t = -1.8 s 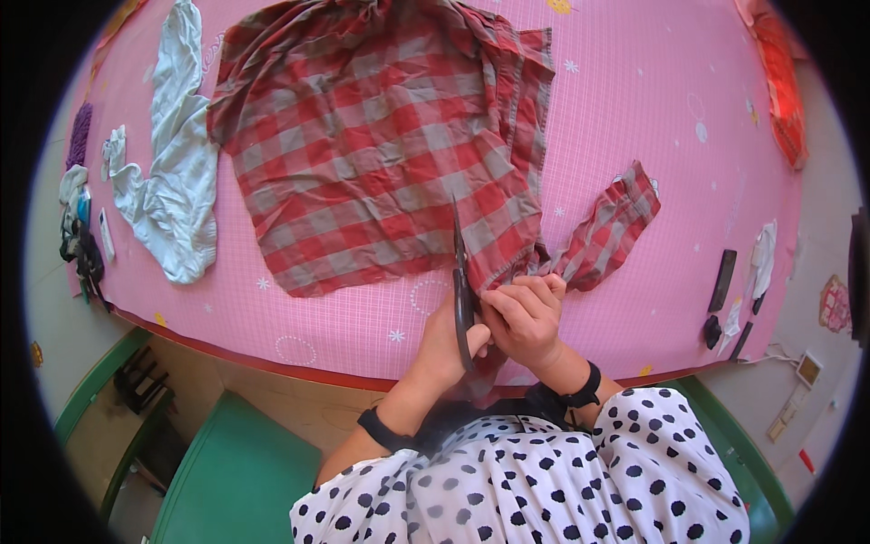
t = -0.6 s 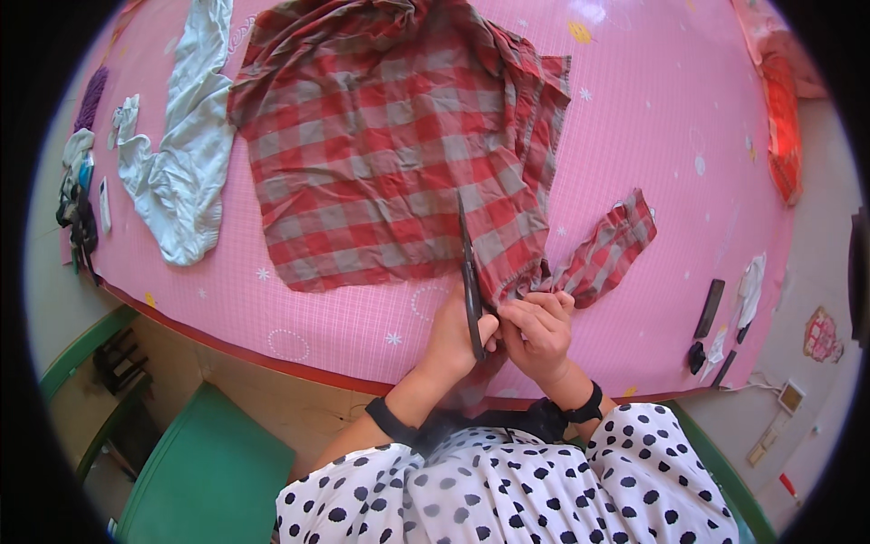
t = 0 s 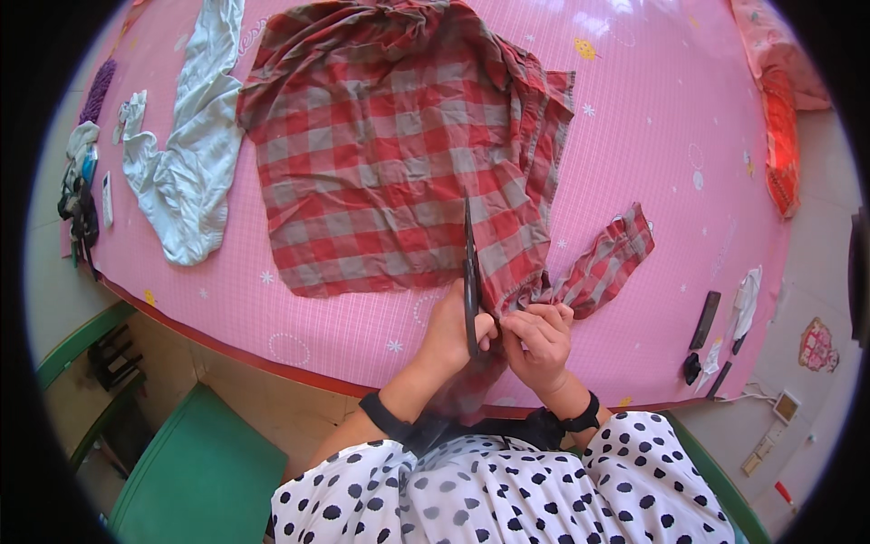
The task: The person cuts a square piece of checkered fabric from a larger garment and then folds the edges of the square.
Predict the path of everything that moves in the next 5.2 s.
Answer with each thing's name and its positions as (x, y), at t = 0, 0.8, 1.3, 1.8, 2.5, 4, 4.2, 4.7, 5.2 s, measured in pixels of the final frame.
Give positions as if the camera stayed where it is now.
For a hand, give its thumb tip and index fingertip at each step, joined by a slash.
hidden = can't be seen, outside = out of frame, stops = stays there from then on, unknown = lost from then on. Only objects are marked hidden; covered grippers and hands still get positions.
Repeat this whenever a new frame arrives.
black scissors: (470, 276) (472, 256) (474, 247) (469, 235) (467, 222) outside outside (290, 171) (252, 210)
red and grey checkered shirt: (416, 158) (423, 154) (426, 152) (421, 151) (415, 146) (387, 111) (411, 109) (392, 113) (360, 145)
left hand: (488, 318)/(482, 300) (494, 298)/(489, 287) (494, 289)/(490, 273) (491, 277)/(490, 272) (486, 267)/(486, 261) (338, 31)/(332, 3) (382, 12)/outside (259, 201)/(263, 154) (246, 249)/(239, 204)
right hand: (508, 325)/(507, 320) (514, 323)/(514, 316) (516, 323)/(516, 316) (515, 325)/(515, 319) (513, 327)/(513, 323) (453, 300)/(488, 257) (441, 313)/(482, 277) (499, 173)/(521, 129) (420, 250)/(441, 211)

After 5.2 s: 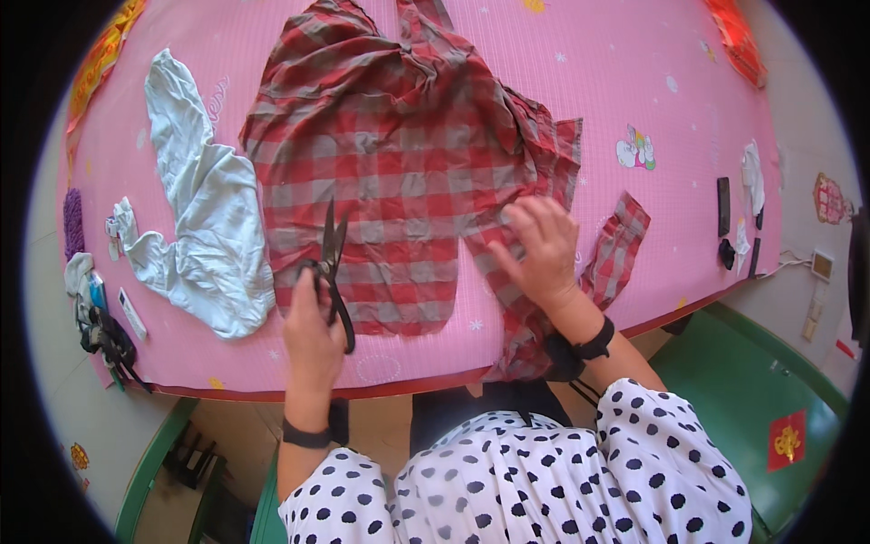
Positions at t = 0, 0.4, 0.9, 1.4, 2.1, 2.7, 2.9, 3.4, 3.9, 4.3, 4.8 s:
black scissors: (330, 268) (470, 318) (474, 285) (473, 283) (470, 282) (471, 283) (472, 277) (475, 272) (472, 266) stops
red and grey checkered shirt: (411, 174) (426, 185) (437, 184) (430, 187) (424, 196) (427, 190) (428, 189) stops
left hand: (339, 305)/(315, 268) (487, 365)/(483, 332) (493, 329)/(486, 293) (493, 326)/(485, 290) (491, 325)/(484, 291) (491, 324)/(488, 298) (495, 317)/(490, 290) (495, 314)/(491, 285) (491, 307)/(487, 275) stops
right hand: (498, 245)/(508, 207) (497, 251)/(500, 246) (503, 249)/(503, 245) (499, 248)/(498, 243) (497, 253)/(497, 249) (499, 252)/(499, 245) stops

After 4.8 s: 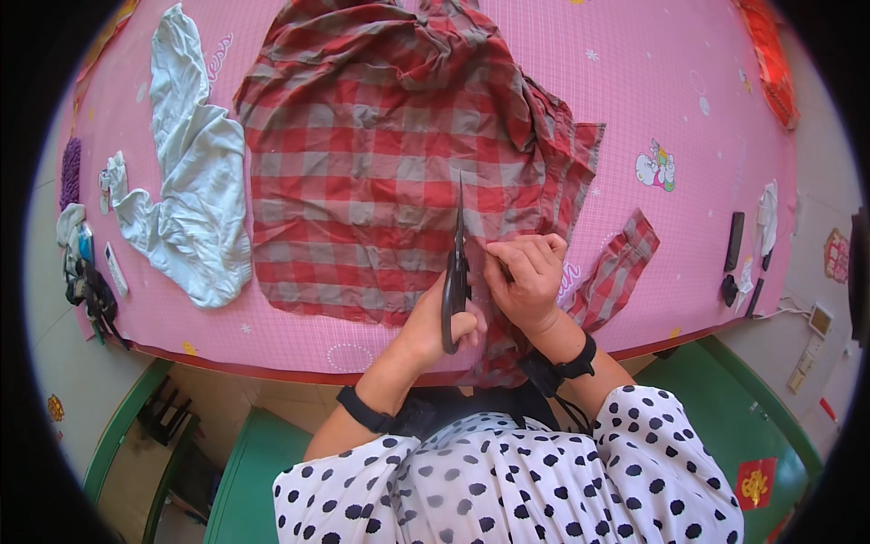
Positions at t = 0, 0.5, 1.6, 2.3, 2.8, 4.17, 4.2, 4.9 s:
black scissors: (457, 264) (458, 253) (460, 239) (460, 232) (356, 278) (459, 286) (461, 284) (477, 255)
red and grey checkered shirt: (415, 167) (413, 167) (414, 169) (413, 170) (415, 156) (440, 166) (440, 166) (451, 159)
left hand: (471, 320)/(474, 282) (476, 303)/(478, 274) (481, 285)/(484, 259) (485, 276)/(487, 256) (373, 304)/(343, 259) (471, 338)/(472, 305) (472, 334)/(473, 302) (500, 305)/(490, 271)
right hand: (492, 253)/(494, 247) (491, 255)/(493, 247) (497, 259)/(499, 252) (498, 260)/(499, 252) (543, 202)/(553, 180) (501, 236)/(506, 234) (502, 237)/(507, 235) (518, 239)/(521, 234)

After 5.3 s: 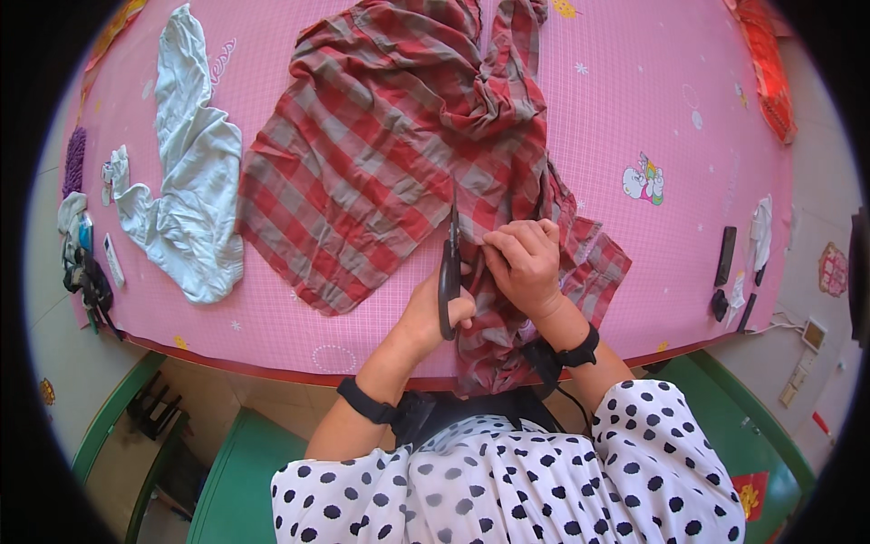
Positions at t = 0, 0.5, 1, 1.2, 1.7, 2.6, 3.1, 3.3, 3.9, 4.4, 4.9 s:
black scissors: (451, 256) (459, 259) (457, 247) (454, 249) (242, 208) (319, 182) (431, 314) (444, 312) (460, 286) (467, 286) (474, 295)
red and grey checkered shirt: (428, 163) (432, 161) (429, 162) (426, 159) (393, 159) (448, 163) (448, 177) (450, 179) (457, 180) stops
left hand: (469, 306)/(465, 273) (481, 305)/(474, 278) (479, 297)/(476, 271) (475, 299)/(473, 272) (270, 236)/(241, 214) (317, 231)/(284, 187) (436, 363)/(437, 326) (452, 362)/(452, 326) (467, 336)/(465, 304) (478, 335)/(472, 308) (489, 339)/(485, 312)
right hand: (490, 244)/(491, 239) (493, 245)/(496, 239) (491, 248)/(492, 241) (487, 244)/(488, 239) (477, 142)/(474, 112) (509, 170)/(530, 131) (487, 246)/(488, 238) (488, 246)/(489, 241) (493, 249)/(495, 244) stops

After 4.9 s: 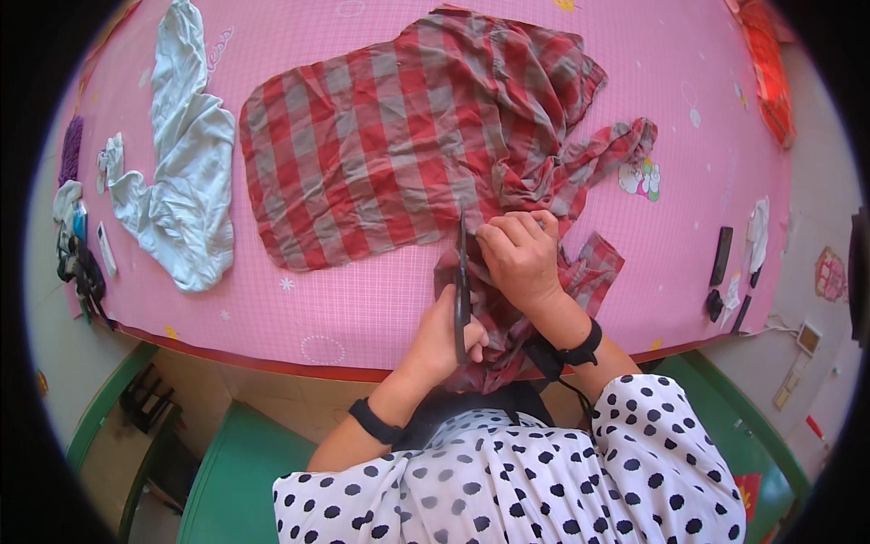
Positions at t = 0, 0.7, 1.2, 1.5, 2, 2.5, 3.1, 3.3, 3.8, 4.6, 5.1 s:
black scissors: (462, 283) (469, 269) (472, 252) (471, 251) (468, 247) (465, 237) (464, 237) (461, 233) (459, 234) (467, 219) (468, 222)
left hand: (477, 328)/(473, 301) (492, 315)/(484, 290) (498, 302)/(488, 273) (497, 299)/(489, 271) (491, 293)/(486, 261) (491, 286)/(490, 259) (485, 287)/(482, 256) (488, 282)/(484, 256) (482, 282)/(479, 252) (491, 269)/(484, 240) (492, 271)/(496, 249)

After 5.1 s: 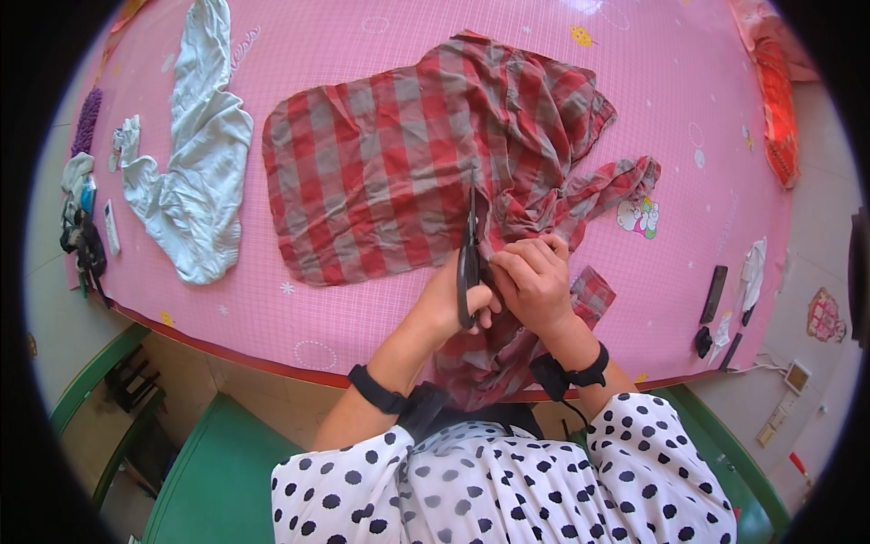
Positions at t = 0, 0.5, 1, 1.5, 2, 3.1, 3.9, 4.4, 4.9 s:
black scissors: (469, 249) (308, 205) (276, 201) (330, 162) (393, 257) (416, 198) (418, 171) (422, 170) (427, 145)
red and grey checkered shirt: (462, 180) (466, 176) (457, 170) (457, 160) (457, 131) (453, 118) (453, 104) stops
left hand: (488, 296)/(493, 276) (317, 237)/(289, 203) (289, 247)/(264, 205) (335, 214)/(304, 167) (394, 307)/(401, 271) (421, 242)/(431, 216) (421, 207)/(433, 191) (425, 210)/(437, 192) (433, 180)/(444, 168)
right hand: (498, 266)/(499, 260) (505, 246)/(507, 234) (482, 237)/(484, 224) (534, 122)/(555, 86) (451, 180)/(456, 166) (454, 168)/(455, 158) (457, 157)/(459, 144) (466, 156)/(468, 144) (466, 157)/(468, 144)

